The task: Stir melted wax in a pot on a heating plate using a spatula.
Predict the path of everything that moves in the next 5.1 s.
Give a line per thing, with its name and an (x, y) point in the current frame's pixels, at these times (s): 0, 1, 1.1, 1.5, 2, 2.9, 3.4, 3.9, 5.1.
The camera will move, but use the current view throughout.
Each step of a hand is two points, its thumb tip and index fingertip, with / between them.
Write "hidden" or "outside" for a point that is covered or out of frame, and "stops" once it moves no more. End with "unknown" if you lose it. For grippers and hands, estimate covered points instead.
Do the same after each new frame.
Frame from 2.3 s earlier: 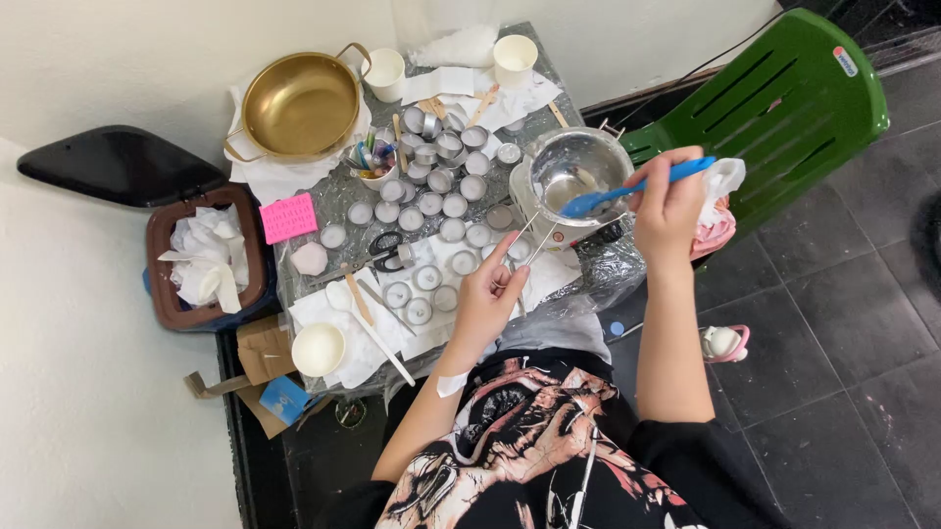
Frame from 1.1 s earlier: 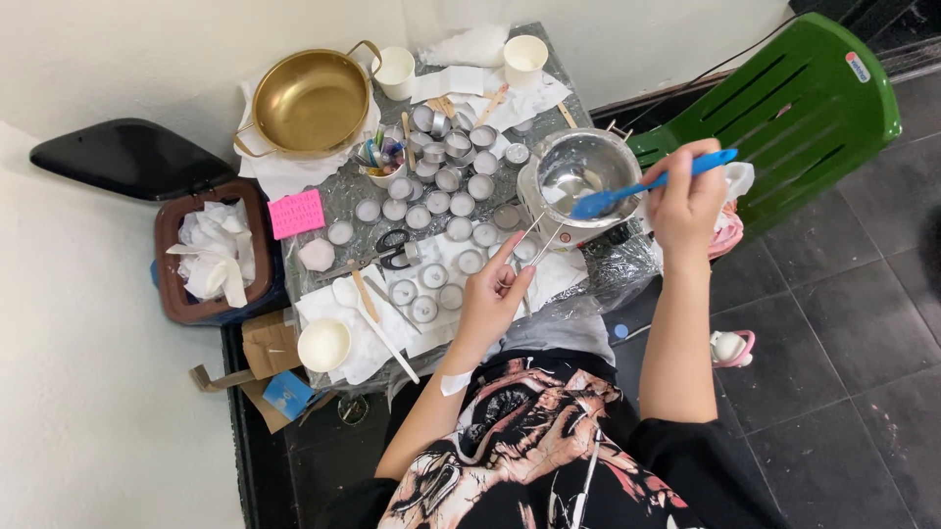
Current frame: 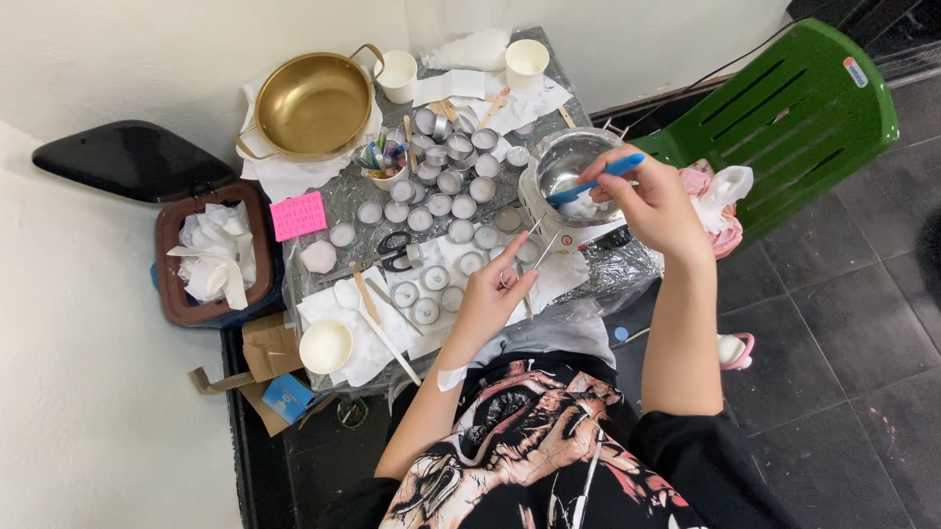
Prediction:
blue silicone spatula: (595, 179) (620, 182) (639, 171) (620, 187) (665, 187) (636, 169) (631, 179) (626, 168) (606, 177)
left hand: (536, 277)/(526, 232) (526, 265)/(516, 235) (525, 264)/(514, 237) (520, 261)/(501, 228) (536, 274)/(521, 241) stops
right hand: (601, 178)/(595, 172) (631, 168)/(643, 166) (651, 156)/(664, 153) (629, 181)/(635, 173) (681, 157)/(681, 165) (650, 159)/(663, 153) (643, 169)/(653, 165) (631, 169)/(641, 160) (615, 159)/(618, 164)

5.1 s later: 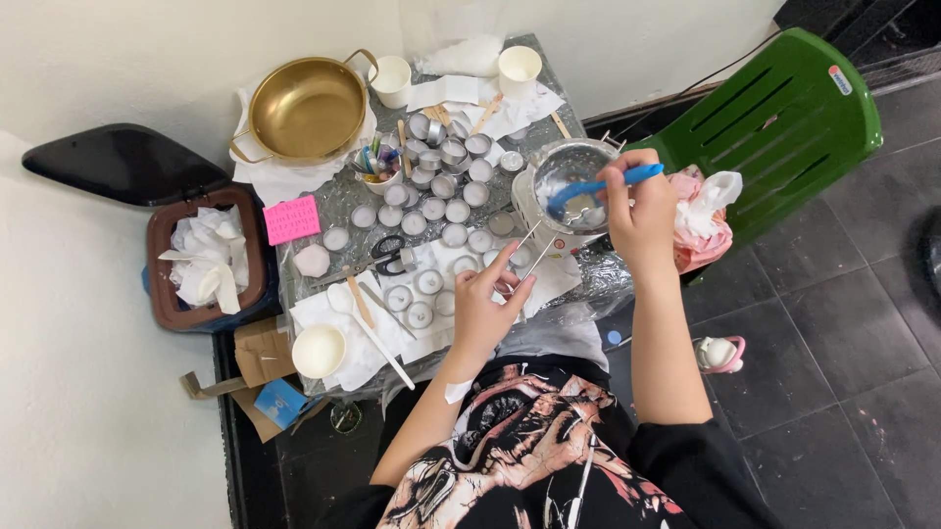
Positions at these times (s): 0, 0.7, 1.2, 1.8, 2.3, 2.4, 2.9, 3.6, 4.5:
blue silicone spatula: (603, 184) (607, 182) (646, 176) (638, 184) (625, 189) (652, 194) (624, 190) (638, 197) (622, 195)
right hand: (612, 166)/(615, 171) (610, 168)/(615, 171) (661, 154)/(664, 151) (650, 170)/(653, 171) (642, 175)/(645, 178) (670, 163)/(668, 174) (640, 166)/(642, 174) (651, 161)/(646, 179) (635, 159)/(629, 178)

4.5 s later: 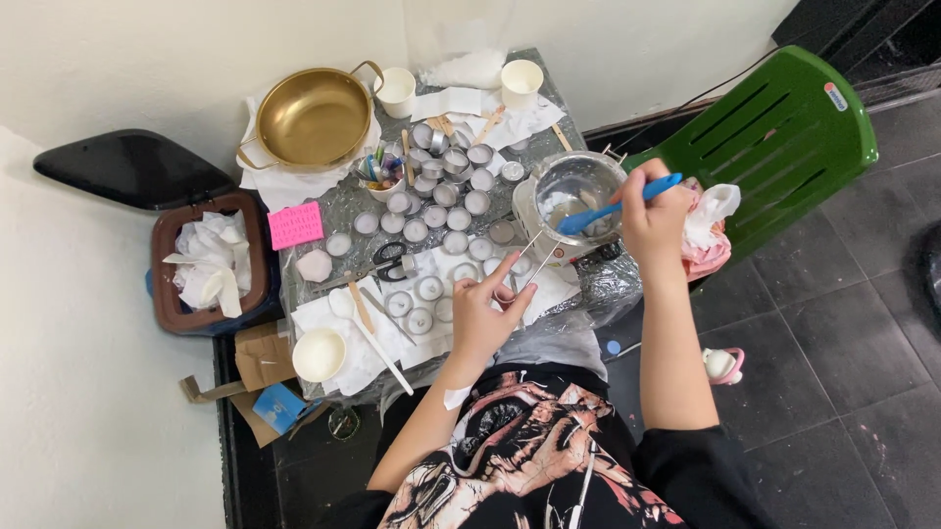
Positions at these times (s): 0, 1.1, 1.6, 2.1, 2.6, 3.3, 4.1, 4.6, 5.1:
blue silicone spatula: (619, 204) (648, 182) (622, 199) (636, 182) (625, 201) (641, 209) (615, 225) (629, 238) (656, 235)
right hand: (632, 170)/(627, 188) (665, 148)/(656, 163) (630, 163)/(627, 179) (652, 150)/(646, 162) (640, 167)/(634, 189) (660, 175)/(655, 193) (632, 204)/(632, 214) (643, 244)/(650, 234) (703, 240)/(696, 237)

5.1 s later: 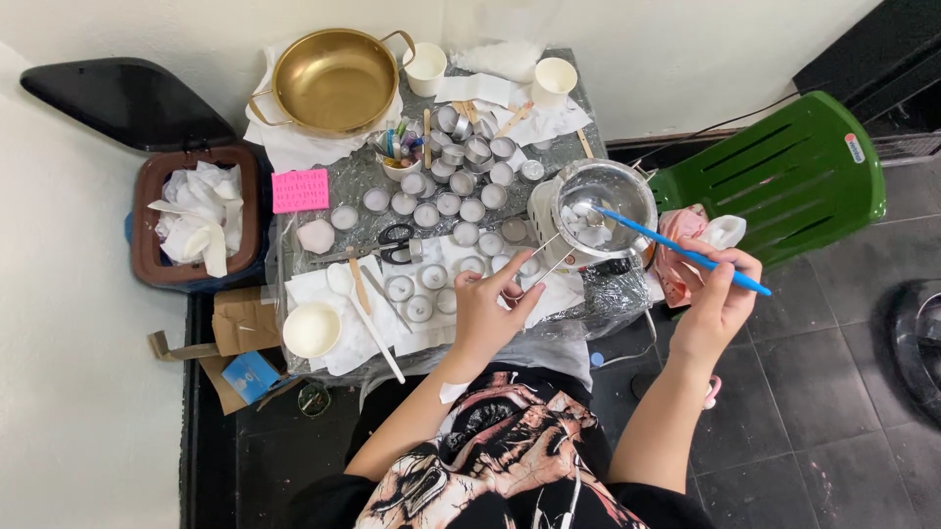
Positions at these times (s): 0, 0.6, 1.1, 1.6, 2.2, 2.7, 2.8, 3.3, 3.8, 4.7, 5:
blue silicone spatula: (681, 250) (684, 259) (691, 263) (694, 248) (641, 230) (689, 258) (689, 259) (695, 259) (694, 259) (693, 259) (655, 235)
right hand: (728, 262)/(720, 257) (747, 268)/(731, 264) (771, 276)/(744, 268) (747, 242)/(732, 237) (668, 229)/(661, 221) (751, 278)/(729, 263) (750, 280)/(728, 264) (755, 281)/(734, 264) (754, 282)/(732, 265) (752, 282)/(732, 265) (688, 245)/(679, 239)

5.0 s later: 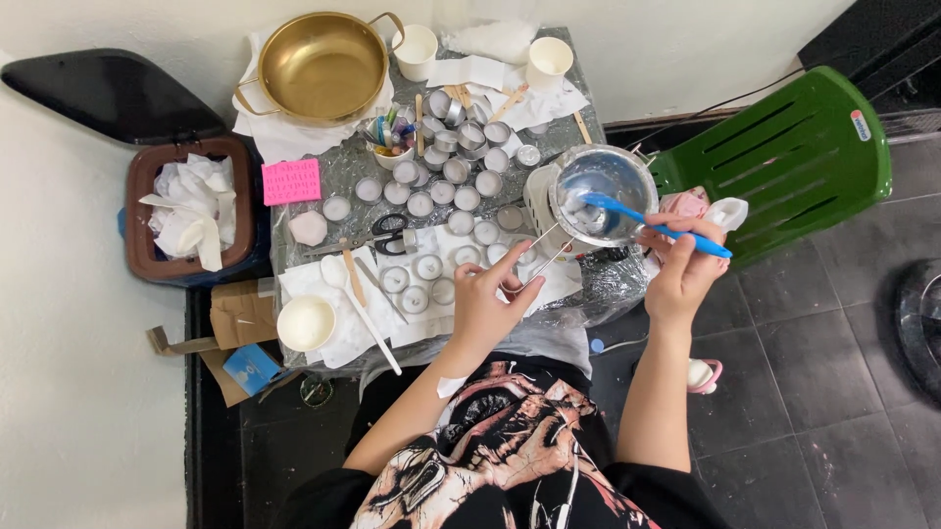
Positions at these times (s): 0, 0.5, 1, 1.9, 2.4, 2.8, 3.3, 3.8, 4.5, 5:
blue silicone spatula: (654, 223) (671, 217) (659, 208) (682, 232) (667, 230) (680, 214) (675, 229) (650, 220) (678, 222) (638, 213)
right hand: (687, 233)/(678, 226) (703, 213)/(691, 209) (681, 197)/(674, 200) (724, 216)/(707, 219) (713, 213)/(701, 216) (712, 206)/(705, 206) (708, 210)/(692, 217) (691, 208)/(678, 210) (723, 198)/(701, 206) (668, 195)/(660, 202)

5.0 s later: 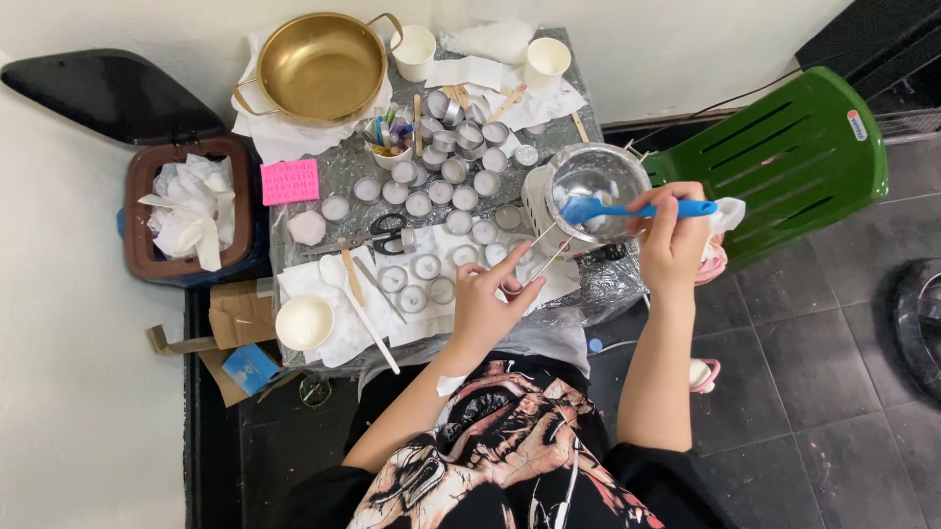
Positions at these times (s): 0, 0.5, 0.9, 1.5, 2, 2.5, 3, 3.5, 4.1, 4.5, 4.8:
blue silicone spatula: (637, 212) (675, 205) (639, 203) (675, 239) stops
right hand: (666, 194)/(658, 201) (710, 183)/(699, 189) (674, 190)/(667, 192) (711, 266)/(710, 258) (701, 274)/(702, 265) (714, 273)/(709, 265) stops

